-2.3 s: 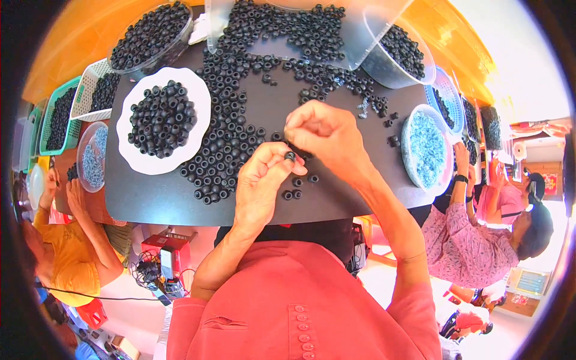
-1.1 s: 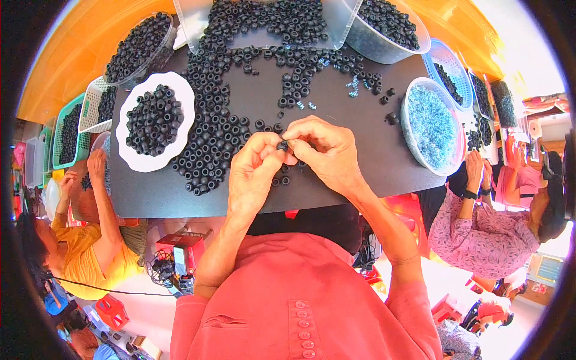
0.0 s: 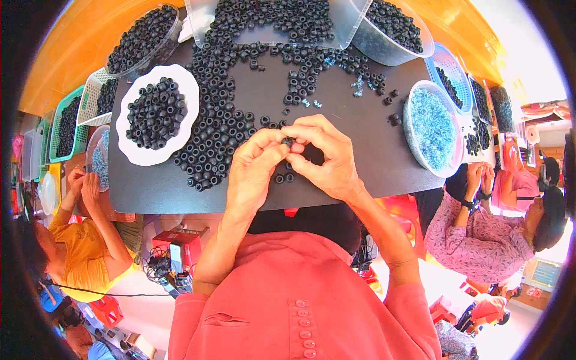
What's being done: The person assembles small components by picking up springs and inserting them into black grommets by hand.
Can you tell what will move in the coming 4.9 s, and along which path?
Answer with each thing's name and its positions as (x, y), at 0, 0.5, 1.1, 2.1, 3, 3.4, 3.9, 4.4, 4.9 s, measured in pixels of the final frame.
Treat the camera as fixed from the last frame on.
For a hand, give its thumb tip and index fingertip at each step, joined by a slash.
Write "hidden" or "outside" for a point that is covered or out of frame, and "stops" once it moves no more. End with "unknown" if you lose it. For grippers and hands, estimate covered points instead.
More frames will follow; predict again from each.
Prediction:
right hand: (294, 153)/(287, 133) (289, 151)/(285, 139) (341, 102)/(344, 89) (358, 63)/(351, 62) (353, 137)/(349, 127) (358, 130)/(358, 122) (357, 137)/(358, 121) (350, 99)/(347, 92) (332, 94)/(329, 85)

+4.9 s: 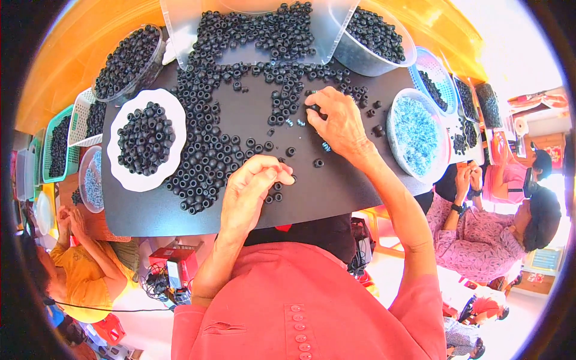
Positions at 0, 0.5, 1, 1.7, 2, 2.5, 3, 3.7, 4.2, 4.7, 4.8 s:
black grommet: (313, 109) (307, 128) (297, 138) (286, 163) (289, 162) (287, 161) (283, 159) (285, 163) (284, 160) stops
small blue metal spring: hidden hidden hidden (321, 96) (315, 94) (312, 102) (288, 159) hidden hidden hidden hidden
small black plastic insert: hidden hidden hidden hidden hidden hidden hidden hidden hidden (297, 134) (292, 152)
left hand: (270, 171)/(281, 166) (281, 148)/(289, 147) (291, 143)/(297, 132) (284, 169)/(288, 161) (288, 169)/(292, 160) (286, 166)/(289, 159) (282, 163)/(284, 154) (284, 168)/(288, 161) (283, 165)/(288, 158) stops
right hand: (315, 111)/(312, 102) (308, 137)/(309, 119) (303, 147)/(304, 131) (334, 115)/(333, 108) (323, 90)/(319, 82) (319, 106)/(319, 99) (297, 164)/(290, 155) (309, 93)/(306, 80) (313, 111)/(310, 105) (303, 137)/(297, 132) (298, 152)/(291, 147)

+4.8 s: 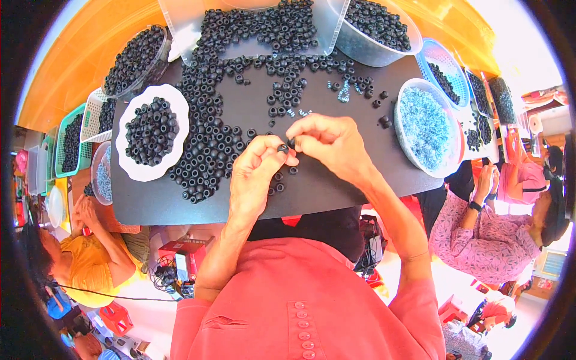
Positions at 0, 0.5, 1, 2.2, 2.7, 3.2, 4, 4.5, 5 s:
black grommet: hidden hidden hidden hidden (307, 88) (286, 140) (281, 144) stops
left hand: (280, 153)/(285, 146) (283, 155)/(287, 145) (277, 154)/(282, 144) (279, 151)/(289, 144) (280, 153)/(289, 147) (272, 148)/(282, 137) (281, 150)/(280, 133) (277, 151)/(280, 142) (276, 152)/(280, 141)
right hand: (298, 142)/(291, 137) (294, 150)/(288, 142) (290, 160)/(283, 142) (381, 32)/(390, 16) (311, 92)/(305, 82) (285, 148)/(286, 135) (294, 149)/(289, 138) (323, 103)/(319, 94) (314, 98)/(311, 86)

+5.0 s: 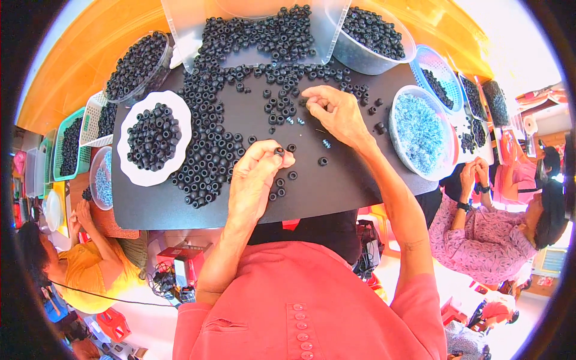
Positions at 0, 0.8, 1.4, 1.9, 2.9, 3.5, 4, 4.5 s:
small blue metal spring: (306, 102) (307, 118) hidden hidden hidden hidden hidden hidden
small black plastic insert: hidden hidden hidden hidden (310, 116) (284, 155) stops
right hand: (312, 106)/(309, 94) (310, 123)/(309, 116) (289, 155)/(276, 148) (306, 106)/(300, 98) (313, 120)/(306, 109) (291, 152)/(288, 150) (292, 148)/(285, 146) (294, 153)/(286, 147)

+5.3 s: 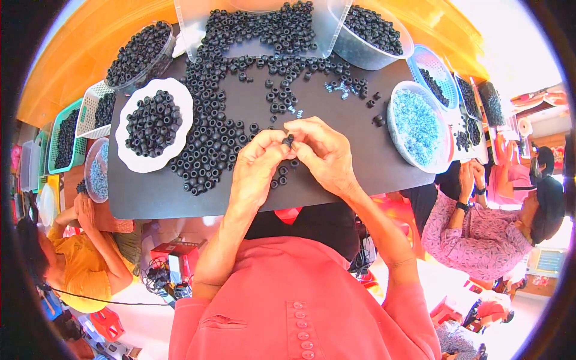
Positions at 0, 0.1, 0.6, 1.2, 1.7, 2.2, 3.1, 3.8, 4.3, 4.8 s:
black grommet: hidden hidden hidden hidden hidden hidden hidden hidden (307, 83) (295, 124)
left hand: (283, 145)/(288, 138) (283, 146)/(287, 137) (285, 147)/(288, 140) (285, 148)/(287, 139) (284, 147)/(287, 141) (282, 144)/(287, 135) (279, 146)/(286, 142) (275, 146)/(287, 144) (284, 130)/(294, 129) (285, 124)/(292, 118)
right hand: (297, 145)/(288, 128) (295, 147)/(290, 127) (300, 147)/(297, 140) (295, 143)/(290, 137) (293, 144)/(291, 138) (293, 154)/(287, 132) (286, 152)/(287, 132) (383, 37)/(390, 28) (309, 86)/(308, 76) (297, 131)/(291, 115)

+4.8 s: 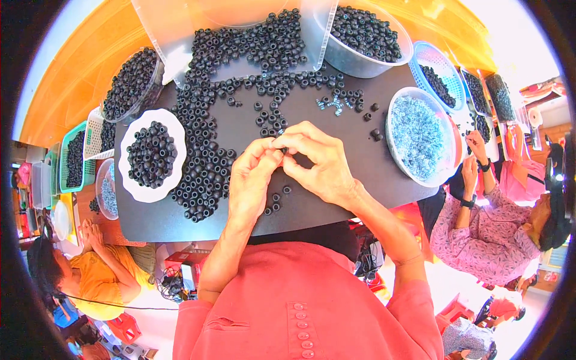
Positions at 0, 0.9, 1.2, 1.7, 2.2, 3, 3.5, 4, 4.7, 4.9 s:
black grommet: (284, 150) (285, 157) stops
small blue metal spring: hidden hidden hidden hidden hidden (334, 113) (316, 126) (295, 142) (282, 158) hidden
left hand: (274, 151)/(282, 143) (277, 159)/(280, 149) (280, 165)/(279, 151) (278, 167)/(282, 159) stops
right hand: (286, 158)/(278, 143) (292, 165)/(290, 150) (292, 162)/(290, 153) (321, 125)/(317, 117) (332, 111)/(328, 104) (339, 115)/(337, 110) (296, 121)/(293, 115) (298, 142)/(295, 137) (289, 158)/(283, 153) (293, 116)/(291, 110)

